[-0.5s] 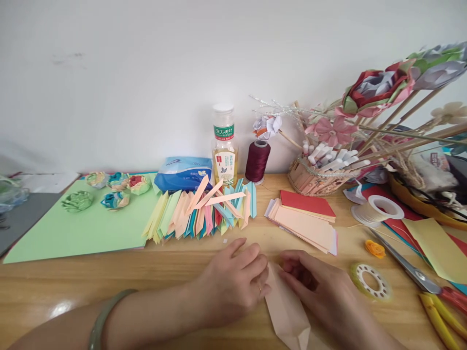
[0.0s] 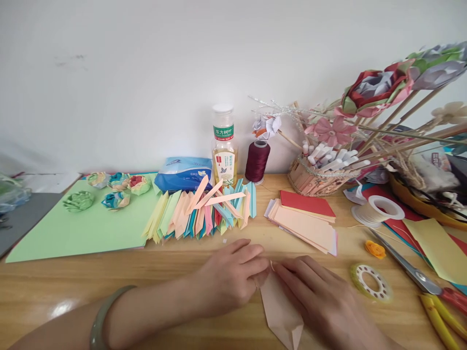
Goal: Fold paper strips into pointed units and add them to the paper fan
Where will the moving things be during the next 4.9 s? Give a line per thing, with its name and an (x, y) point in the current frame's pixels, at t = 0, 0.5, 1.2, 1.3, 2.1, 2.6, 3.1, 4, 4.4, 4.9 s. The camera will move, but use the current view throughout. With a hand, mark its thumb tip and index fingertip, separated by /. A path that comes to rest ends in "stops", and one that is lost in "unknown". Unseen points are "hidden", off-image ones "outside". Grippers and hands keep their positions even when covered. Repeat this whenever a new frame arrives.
peach paper strip: (281, 307) (281, 307) (281, 304) (281, 305) (279, 307) (279, 309) (281, 306) (270, 265) (269, 262) (269, 261)
left hand: (267, 272)/(266, 274) (263, 275)/(271, 273) (265, 273)/(270, 271) (265, 273)/(270, 270) (264, 275)/(269, 274) (265, 275)/(270, 273) (264, 276)/(272, 273) (262, 276)/(256, 270) (264, 274)/(254, 274) (251, 263)/(255, 265)
right hand: (293, 281)/(273, 271) (293, 279)/(275, 268) (287, 268)/(280, 271) (287, 270)/(279, 273) (306, 299)/(270, 279) (303, 299)/(271, 282) (310, 281)/(284, 275) (294, 278)/(287, 278) (293, 272)/(287, 278) (292, 267)/(291, 277)

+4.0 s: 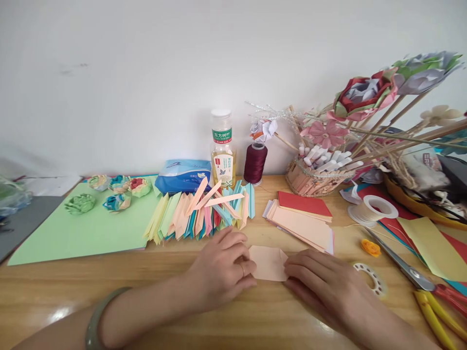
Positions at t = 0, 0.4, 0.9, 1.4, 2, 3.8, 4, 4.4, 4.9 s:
peach paper strip: (268, 263) (268, 261) (268, 260) (268, 259) (267, 258) (271, 261) (266, 278) (268, 263) (269, 261)
left hand: (261, 275)/(255, 269) (262, 273)/(253, 273) (250, 262)/(253, 264) (252, 263)/(255, 268) (259, 260)/(264, 269) (248, 263)/(257, 260) (255, 274)/(273, 262) (249, 254)/(253, 263) (257, 266)/(252, 267)
right hand: (292, 276)/(285, 276) (291, 271)/(285, 277) (289, 266)/(289, 276) (289, 263)/(288, 274) (289, 264)/(288, 273) (299, 295)/(276, 300) (294, 318)/(259, 304) (290, 267)/(276, 262) (291, 265)/(280, 264)

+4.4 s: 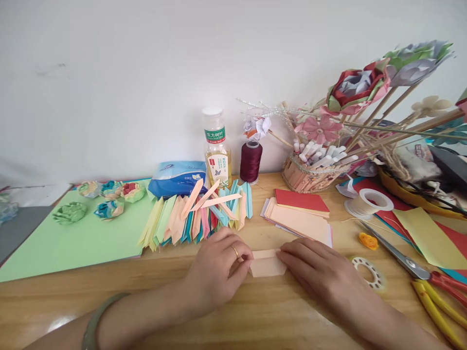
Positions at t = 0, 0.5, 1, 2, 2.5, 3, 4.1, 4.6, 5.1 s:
peach paper strip: (267, 263) (268, 261) (268, 259) (266, 254) stops
left hand: (248, 255)/(252, 265) (256, 268)/(252, 268) (254, 261)/(251, 270) (254, 260)/(252, 262) (249, 252)/(251, 261) (249, 250)/(248, 258) (250, 265)/(248, 272) (254, 266)/(258, 262) (257, 259)/(251, 265)
right hand: (289, 266)/(275, 261) (291, 264)/(279, 263) (295, 263)/(285, 267) (288, 252)/(286, 262) (288, 252)/(286, 261) (287, 252)/(286, 261) (300, 275)/(274, 263) (303, 275)/(276, 263) (292, 268)/(275, 261)

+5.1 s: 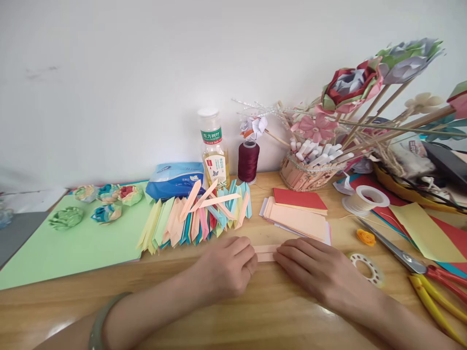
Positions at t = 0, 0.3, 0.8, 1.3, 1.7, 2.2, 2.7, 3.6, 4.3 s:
peach paper strip: (266, 253) (266, 256) (267, 256) (265, 257) (268, 256) (265, 272) (275, 273) (172, 194) hidden
left hand: (257, 259)/(251, 265) (255, 256)/(252, 265) (253, 252)/(253, 260) (248, 251)/(249, 253) (254, 250)/(257, 257) (271, 273)/(268, 279) (269, 269)/(262, 280) (160, 201)/(157, 209) (201, 214)/(217, 206)
right hand: (292, 267)/(275, 261) (285, 262)/(273, 259) (281, 250)/(278, 257) (277, 249)/(282, 256) (282, 257)/(279, 261) (278, 276)/(275, 288) (295, 276)/(278, 278) (317, 241)/(299, 239) (337, 228)/(318, 218)

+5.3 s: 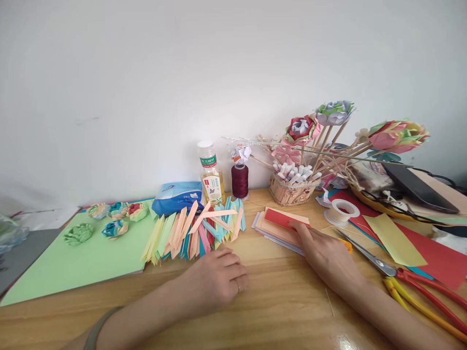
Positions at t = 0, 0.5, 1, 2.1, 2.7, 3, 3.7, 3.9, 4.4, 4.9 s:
red paper strip: (285, 220) (279, 248) (261, 278) (264, 274) stops
left hand: (248, 281)/(247, 282) (251, 278)/(256, 263) (244, 282)/(243, 293) (240, 276)/(251, 284) (245, 279)/(251, 279) (246, 297)/(253, 278) (245, 298)/(256, 280) (249, 304)/(256, 281) (244, 304)/(252, 284) (239, 310)/(247, 287)
right hand: (304, 236)/(292, 232) (297, 255)/(278, 247) (279, 277)/(274, 286) (277, 260)/(291, 267) (282, 269)/(290, 269) (282, 268)/(289, 272) (280, 267)/(289, 272) (280, 266)/(290, 272) (293, 291)/(268, 272) (301, 313)/(266, 285)

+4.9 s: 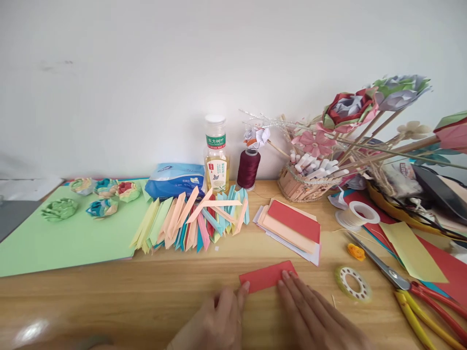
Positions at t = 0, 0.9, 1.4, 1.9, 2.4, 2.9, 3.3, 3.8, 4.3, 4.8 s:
red paper strip: (268, 276) (268, 276) (269, 288) (273, 306) (263, 280) (265, 264) (264, 264) (263, 257) stops
left hand: (237, 307)/(247, 285) (247, 304)/(257, 285) (226, 294)/(237, 301) (261, 291)/(259, 294) (262, 271)/(255, 275) (248, 298)/(248, 294) (244, 303)/(246, 293) (242, 303)/(248, 289) (243, 299)/(255, 281) (247, 291)/(252, 287)
right hand: (307, 322)/(270, 287) (303, 321)/(283, 281) (342, 304)/(310, 288) (301, 295)/(292, 306) (283, 303)/(264, 297) (274, 287)/(265, 286) (265, 289)/(264, 293) (264, 275)/(268, 286) stops

